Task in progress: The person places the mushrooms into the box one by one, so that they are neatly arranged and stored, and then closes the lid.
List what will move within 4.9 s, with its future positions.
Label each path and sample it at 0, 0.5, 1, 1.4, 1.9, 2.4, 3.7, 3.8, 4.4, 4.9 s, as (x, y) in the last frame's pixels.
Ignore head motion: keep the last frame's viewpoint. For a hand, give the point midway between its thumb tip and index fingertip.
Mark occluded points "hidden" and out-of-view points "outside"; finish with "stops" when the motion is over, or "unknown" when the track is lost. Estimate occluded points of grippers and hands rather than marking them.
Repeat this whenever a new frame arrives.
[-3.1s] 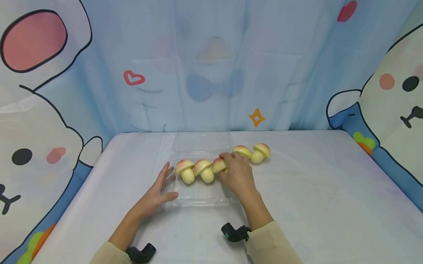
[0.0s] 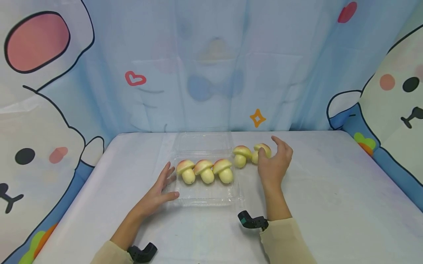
yellow toy mushroom with pink cap: (261, 153) (261, 153) (261, 153) (261, 153) (267, 153) (270, 154) (273, 151) (274, 150) (271, 147) (267, 146)
right hand: (278, 143) (278, 147) (275, 148) (274, 149) (277, 150) (280, 150) (287, 147) (287, 146) (284, 142) (281, 141)

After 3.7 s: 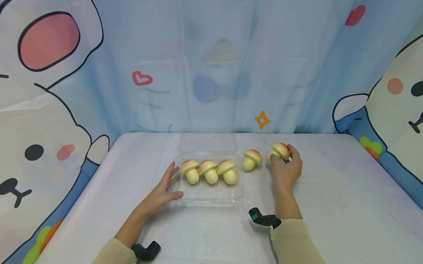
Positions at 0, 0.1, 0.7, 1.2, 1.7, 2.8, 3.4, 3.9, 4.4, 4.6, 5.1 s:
yellow toy mushroom with pink cap: (278, 153) (279, 152) (276, 149) (272, 147) (267, 146) (255, 145) (247, 147) (243, 149) (239, 151) (236, 153) (231, 156)
right hand: (291, 149) (291, 149) (289, 144) (285, 143) (281, 141) (266, 142) (258, 145) (254, 147) (250, 149) (248, 150) (243, 152)

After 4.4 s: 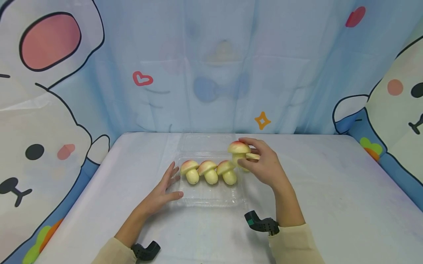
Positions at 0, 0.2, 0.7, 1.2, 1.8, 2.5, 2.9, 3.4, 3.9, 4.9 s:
yellow toy mushroom with pink cap: (239, 152) (236, 153) (231, 156) (226, 159) (220, 164) (213, 169) (209, 173) (205, 178) (203, 182) (200, 188)
right hand: (250, 149) (248, 151) (242, 153) (237, 156) (231, 160) (225, 164) (220, 169) (216, 174) (213, 178) (211, 185)

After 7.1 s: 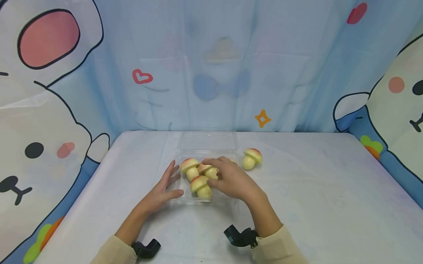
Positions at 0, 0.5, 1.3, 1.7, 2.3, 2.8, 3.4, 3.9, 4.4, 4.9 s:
right hand: (218, 172) (223, 166) (232, 161) (237, 157) (242, 154) (249, 150) (256, 150) (261, 152) stops

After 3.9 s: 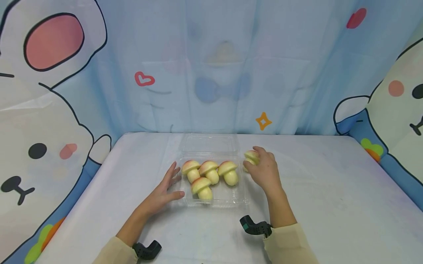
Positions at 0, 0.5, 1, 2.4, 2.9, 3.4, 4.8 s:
yellow toy mushroom with pink cap: (251, 159) (251, 160) (251, 161) (258, 157) (257, 154) (256, 152) (246, 153)
right hand: (261, 154) (264, 156) (262, 157) (271, 154) (270, 150) (269, 148) (258, 149)

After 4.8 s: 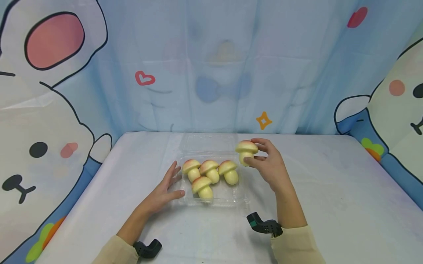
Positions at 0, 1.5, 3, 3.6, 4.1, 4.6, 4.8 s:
yellow toy mushroom with pink cap: (247, 152) (237, 160) (228, 175) (226, 178) (225, 180) stops
right hand: (259, 148) (248, 156) (237, 172) (236, 174) (235, 177) (234, 180) (234, 181)

